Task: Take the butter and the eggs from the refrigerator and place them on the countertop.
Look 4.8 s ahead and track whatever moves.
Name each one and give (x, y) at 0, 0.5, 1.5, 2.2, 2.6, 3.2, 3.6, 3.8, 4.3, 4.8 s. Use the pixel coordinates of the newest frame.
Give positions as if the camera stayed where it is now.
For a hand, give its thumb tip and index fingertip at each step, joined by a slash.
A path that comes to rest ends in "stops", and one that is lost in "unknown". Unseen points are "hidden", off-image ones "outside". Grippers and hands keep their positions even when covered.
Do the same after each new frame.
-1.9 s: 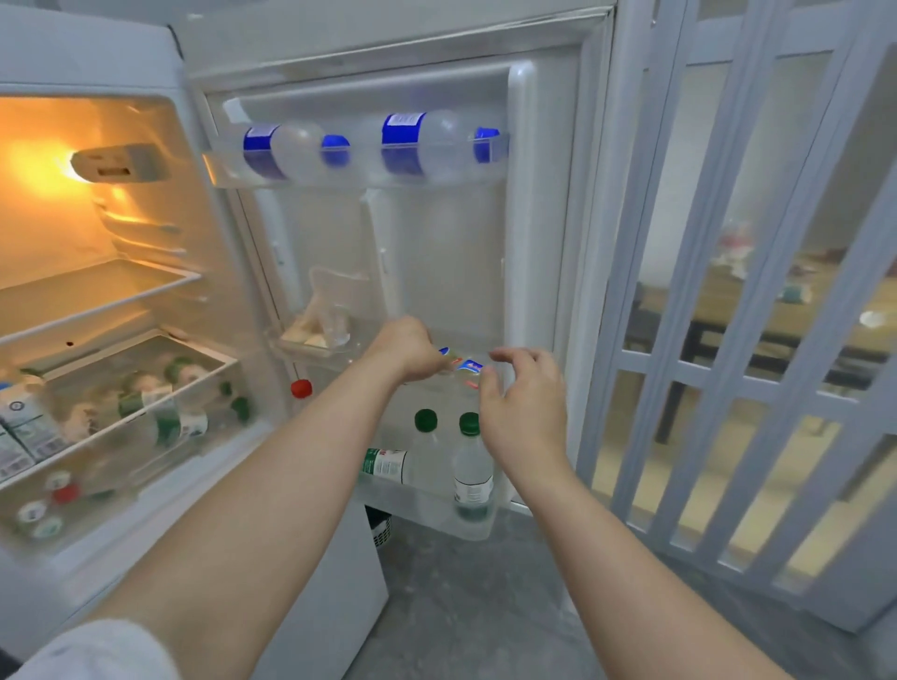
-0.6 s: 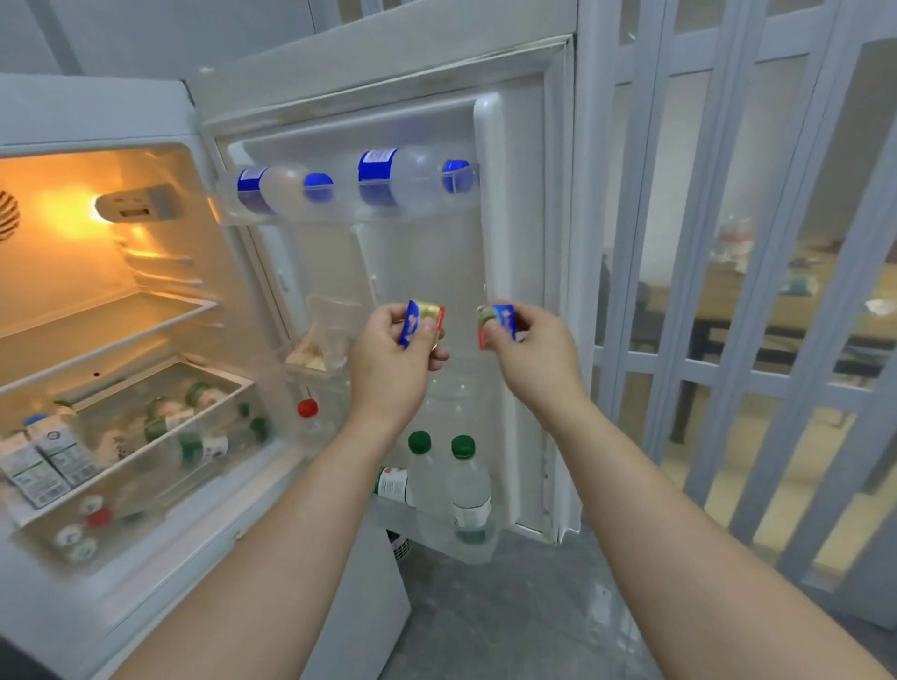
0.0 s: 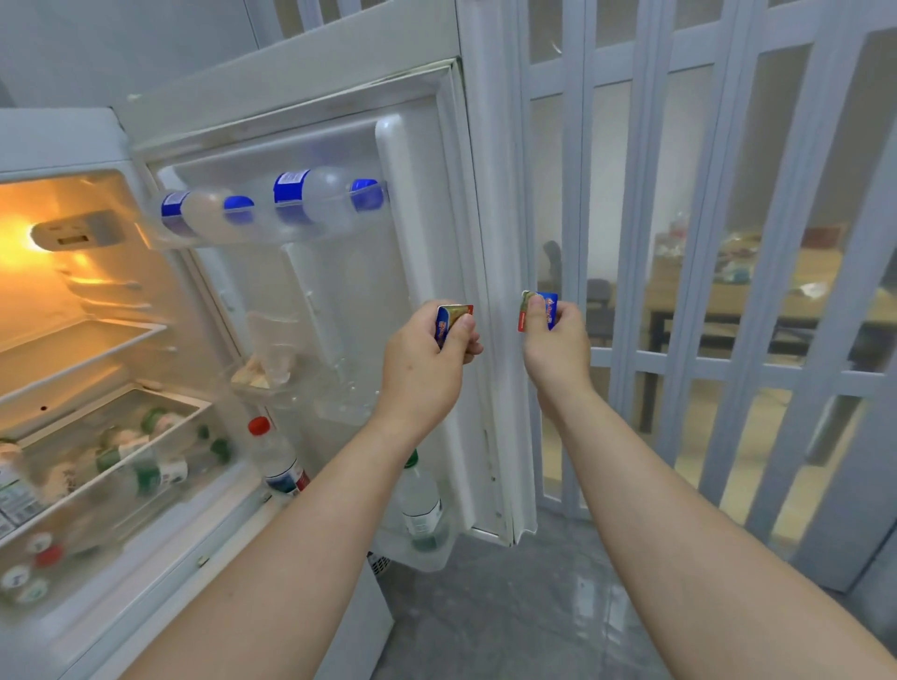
blue and gold butter packet: (454, 322) (479, 345) outside outside outside (279, 458) (595, 466) (752, 494) outside hidden
blue and gold butter packet: (538, 311) (545, 338) (117, 464) outside outside (330, 450) (665, 487) (843, 526) outside hidden
white refrigerator door: (350, 301) (336, 309) outside outside outside stops
left hand: (462, 318)/(469, 321) (488, 328)/(495, 349) outside outside outside (266, 432)/(296, 453) (584, 432)/(613, 467) (744, 454)/(768, 497) outside unknown
right hand: (537, 295)/(533, 311) (547, 323)/(533, 333) (93, 450)/(101, 462) outside outside (325, 439)/(316, 447) (667, 495)/(680, 472) (848, 535)/(853, 512) outside unknown

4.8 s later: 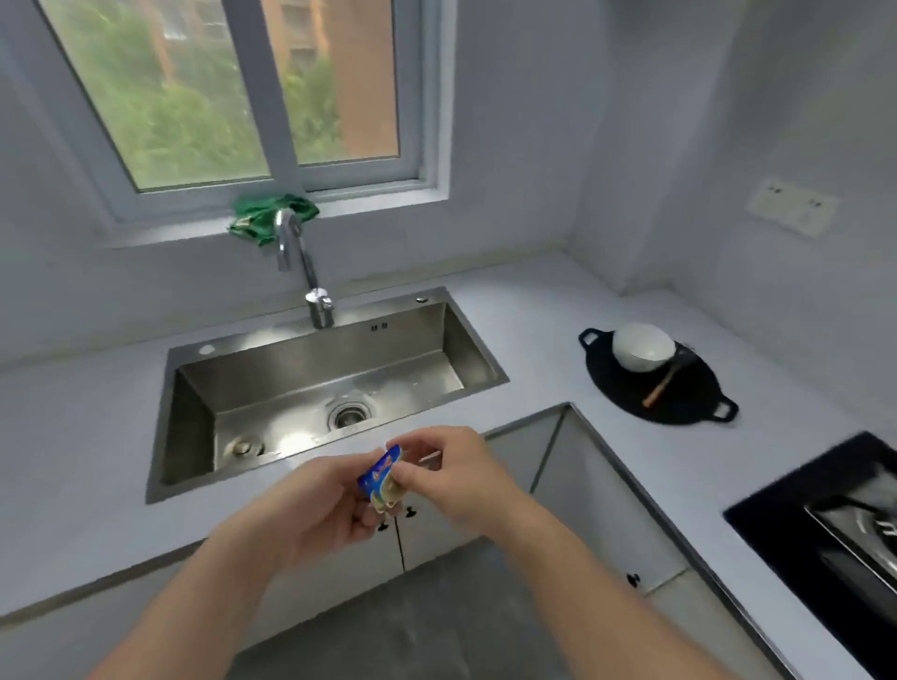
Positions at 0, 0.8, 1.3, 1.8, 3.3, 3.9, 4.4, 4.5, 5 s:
blue and gold butter packet: (378, 492) (702, 446) (724, 422) (731, 445) hidden hidden hidden hidden hidden
blue and gold butter packet: (383, 474) (717, 434) (745, 439) (747, 464) hidden hidden hidden hidden hidden
left hand: (391, 461)/(406, 481) (713, 436)/(699, 443) (725, 428)/(714, 433) (713, 444)/(713, 446) outside unknown
right hand: (395, 468)/(384, 446) (718, 440)/(719, 434) (755, 444)/(753, 438) (750, 472)/(753, 468) outside unknown

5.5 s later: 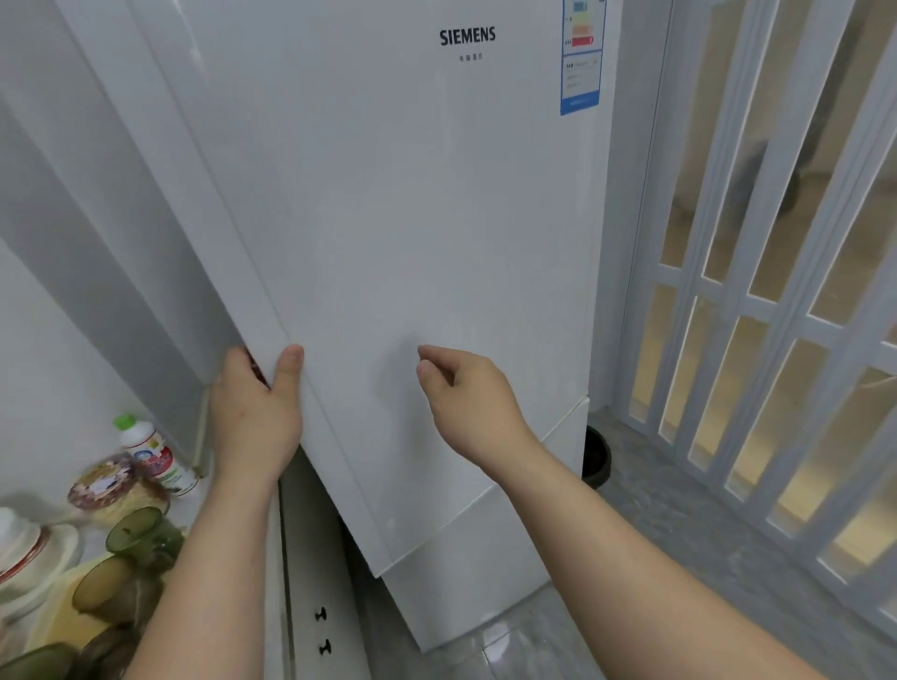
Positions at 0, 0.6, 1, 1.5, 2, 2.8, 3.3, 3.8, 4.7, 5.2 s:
white refrigerator door: (413, 245) (476, 267) (580, 285) (715, 268) (782, 259) (760, 243) stops
clear plastic bag of eggs: hidden hidden hidden hidden (697, 320) (624, 290) (609, 266) (597, 254) (613, 244) outside
left hand: (290, 343)/(273, 364) (548, 479)/(520, 541) (861, 555)/(852, 578) outside (788, 395)/(801, 396) (649, 280)/(630, 282) (624, 258)/(623, 254) (617, 258)/(617, 253) (580, 238)/(599, 261) outside
right hand: (428, 360)/(423, 343) (650, 504)/(617, 456) (857, 550)/(790, 498) outside outside (661, 321)/(668, 284) (583, 278)/(616, 278) (565, 265)/(602, 267) (620, 237)/(627, 263) outside

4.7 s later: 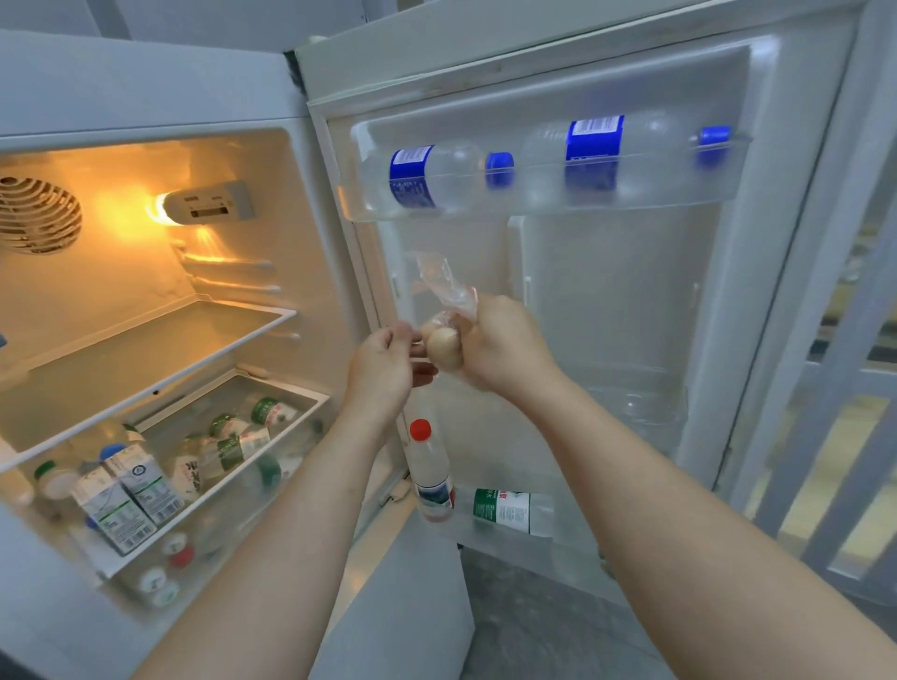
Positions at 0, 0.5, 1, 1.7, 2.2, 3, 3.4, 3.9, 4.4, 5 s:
white refrigerator door: (547, 294) (547, 294) (547, 294) (570, 287) (545, 296) (490, 390) (319, 406) (157, 400) (122, 396) (122, 396)
clear plastic bag of eggs: (447, 329) (775, 390) outside outside outside (864, 468) (659, 519) (476, 496) (478, 476) outside
left hand: (400, 324)/(425, 341) (685, 334)/(784, 381) outside outside (853, 394)/(850, 410) (702, 616)/(669, 611) (503, 653)/(462, 603) (318, 616)/(292, 568) (364, 540)/(332, 517) (884, 453)/outside
right hand: (445, 318)/(457, 340) (748, 394)/(721, 381) outside outside outside (793, 371)/(768, 445) (608, 410)/(609, 496) (470, 412)/(461, 475) (481, 406)/(468, 458) outside

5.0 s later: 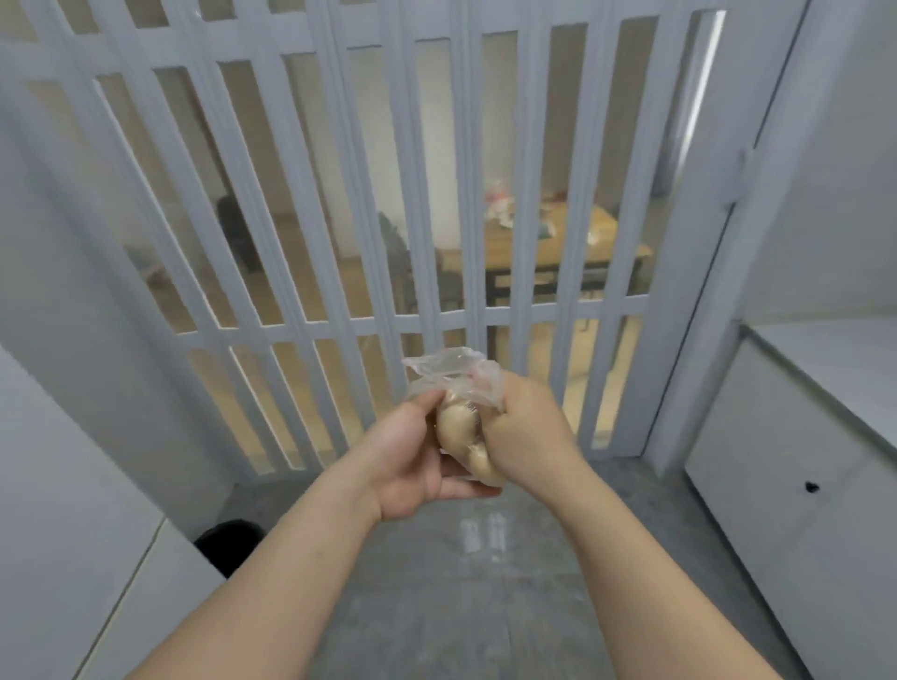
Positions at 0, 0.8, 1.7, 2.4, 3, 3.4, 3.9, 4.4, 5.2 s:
clear plastic bag of eggs: (462, 418) outside outside hidden hidden hidden hidden hidden hidden
left hand: (447, 388)/(492, 411) outside unknown
right hand: (471, 387)/(456, 394) outside outside unknown

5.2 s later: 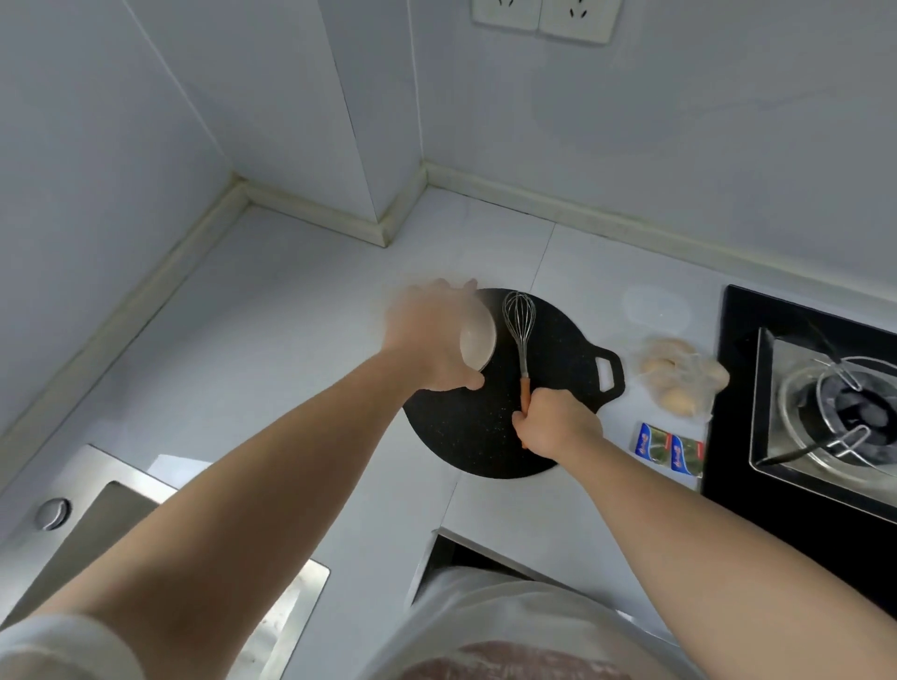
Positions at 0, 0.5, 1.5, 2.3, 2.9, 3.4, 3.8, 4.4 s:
white bowl: (457, 334) (330, 331) (313, 338) stops
whisk with orange handle: (524, 369) (459, 314) (331, 384) stops
round black griddle pan: (498, 383) (498, 383) (498, 383) (498, 383) (498, 383) (497, 386) (499, 381) (503, 346)
left hand: (478, 382)/(470, 282) (367, 363)/(328, 282) (254, 420)/(255, 393) (468, 394)/(485, 368) (455, 414)/(432, 374) (429, 398)/(399, 379) (422, 391)/(393, 363) (444, 365)/(413, 323)
right hand: (517, 408)/(532, 422) (448, 364)/(460, 377) (329, 415)/(350, 433) (517, 369)/(516, 395) (548, 386)/(546, 408) (566, 381)/(578, 370) (587, 380)/(598, 361) (576, 377)/(593, 351)

